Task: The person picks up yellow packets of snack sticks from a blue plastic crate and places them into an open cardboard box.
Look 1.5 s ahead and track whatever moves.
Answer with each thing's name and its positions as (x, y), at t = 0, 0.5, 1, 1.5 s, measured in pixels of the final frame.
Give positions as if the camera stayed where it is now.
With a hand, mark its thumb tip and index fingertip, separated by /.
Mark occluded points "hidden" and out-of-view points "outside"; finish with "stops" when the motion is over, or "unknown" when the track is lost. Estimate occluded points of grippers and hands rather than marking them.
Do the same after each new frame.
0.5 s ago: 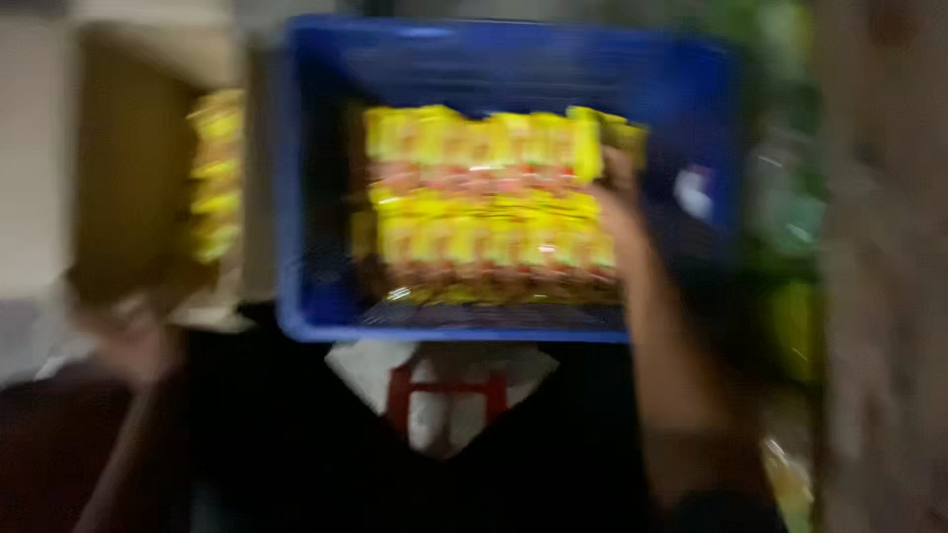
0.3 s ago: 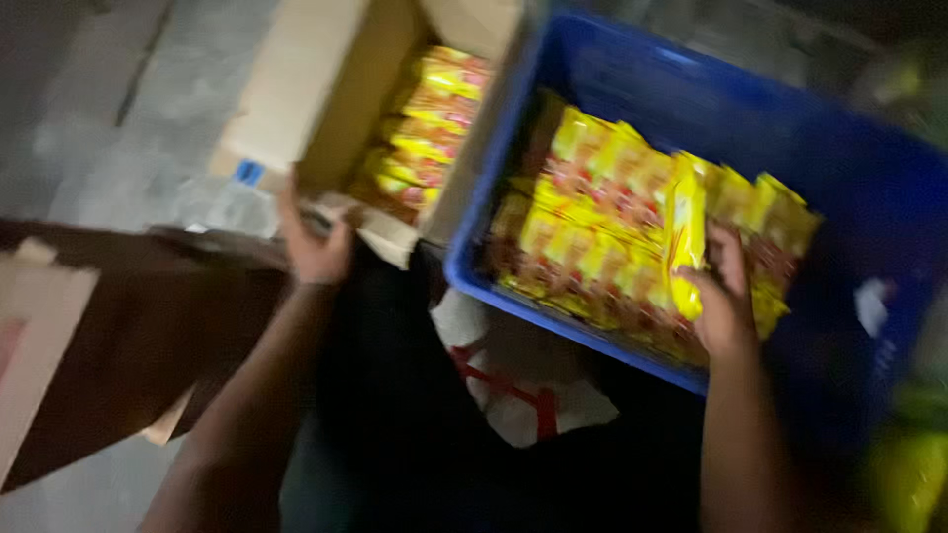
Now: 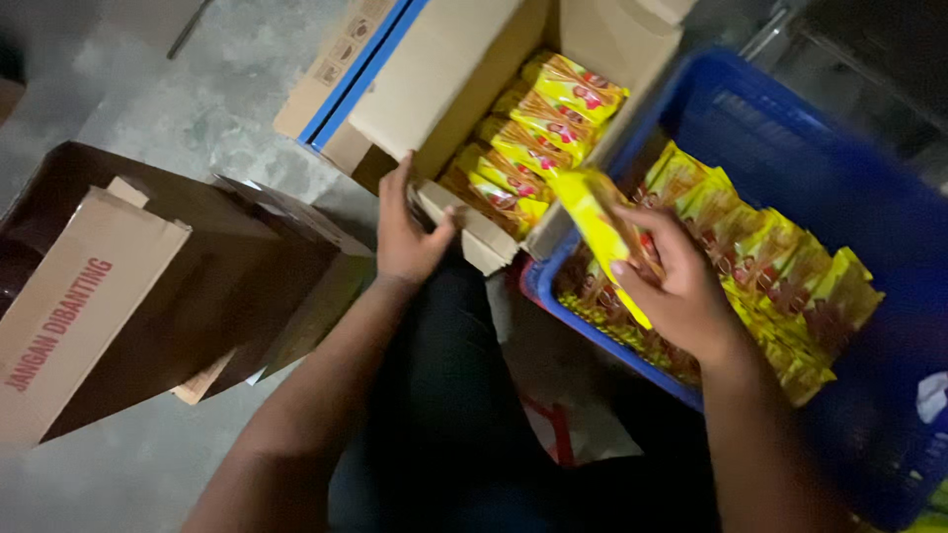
yellow snack stick packet: (609, 240) (501, 161) (502, 166) (499, 170)
right hand: (617, 266)/(617, 213) (501, 179)/(485, 151) (497, 210)/(484, 157) (502, 202)/(482, 158)

